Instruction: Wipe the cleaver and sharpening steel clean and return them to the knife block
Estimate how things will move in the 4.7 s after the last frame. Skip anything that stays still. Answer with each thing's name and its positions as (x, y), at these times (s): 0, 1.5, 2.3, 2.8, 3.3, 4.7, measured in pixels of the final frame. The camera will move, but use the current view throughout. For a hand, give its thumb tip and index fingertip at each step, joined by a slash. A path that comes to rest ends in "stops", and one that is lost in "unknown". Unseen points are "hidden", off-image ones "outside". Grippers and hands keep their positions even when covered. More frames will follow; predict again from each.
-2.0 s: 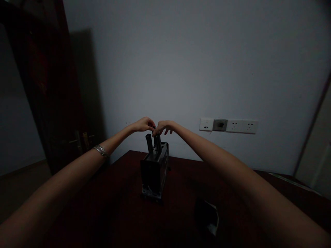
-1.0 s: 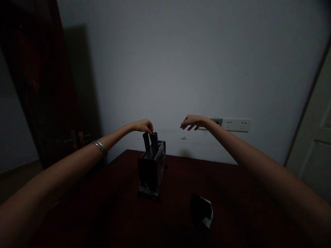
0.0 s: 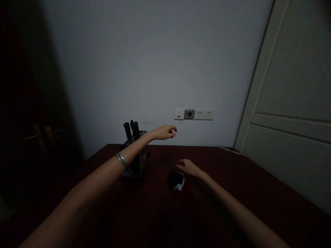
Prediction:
black cloth with white edge: (176, 180) (177, 180) (212, 186) (269, 215) (279, 221) (278, 223)
left hand: (175, 136)/(177, 133) (163, 165)/(169, 166) (196, 187)/(197, 177) (248, 214)/(242, 193) (258, 229)/(264, 227) (258, 231)/(260, 225)
right hand: (176, 165)/(176, 166) (179, 170)/(178, 164) (219, 172)/(216, 166) (275, 199)/(270, 195) (280, 206)/(274, 200) (282, 209)/(280, 202)

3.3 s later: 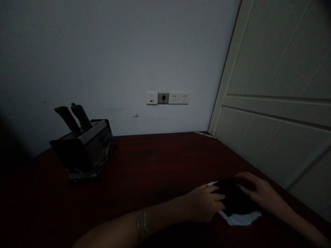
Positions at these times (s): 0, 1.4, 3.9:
black knife block with knives: (85, 149) (85, 149) (80, 155)
left hand: (217, 213)/(223, 209) (216, 216)/(219, 209) (76, 140)/(79, 142)
right hand: (238, 184)/(234, 178) (239, 187)/(238, 180) (89, 139)/(102, 130)

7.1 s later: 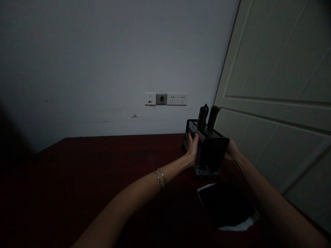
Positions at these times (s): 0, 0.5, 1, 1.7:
right hand: (216, 141)/(212, 138) (243, 152)/(245, 146) (136, 186)/(138, 173) (132, 194)/(138, 177)

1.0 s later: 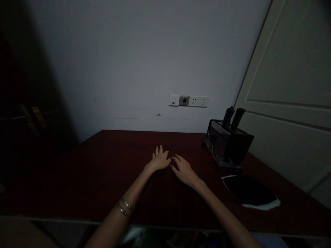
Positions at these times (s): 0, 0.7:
left hand: (171, 160)/(169, 152) (166, 169)/(161, 160)
right hand: (172, 166)/(171, 158) (169, 172)/(170, 161)

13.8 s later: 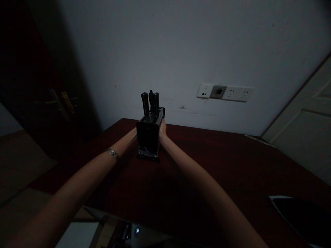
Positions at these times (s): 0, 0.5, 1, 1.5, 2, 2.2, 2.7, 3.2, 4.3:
black cloth with white edge: (305, 220) (305, 220) (305, 220) (305, 220) (305, 220) (314, 223) (296, 212) (228, 182) (141, 178)

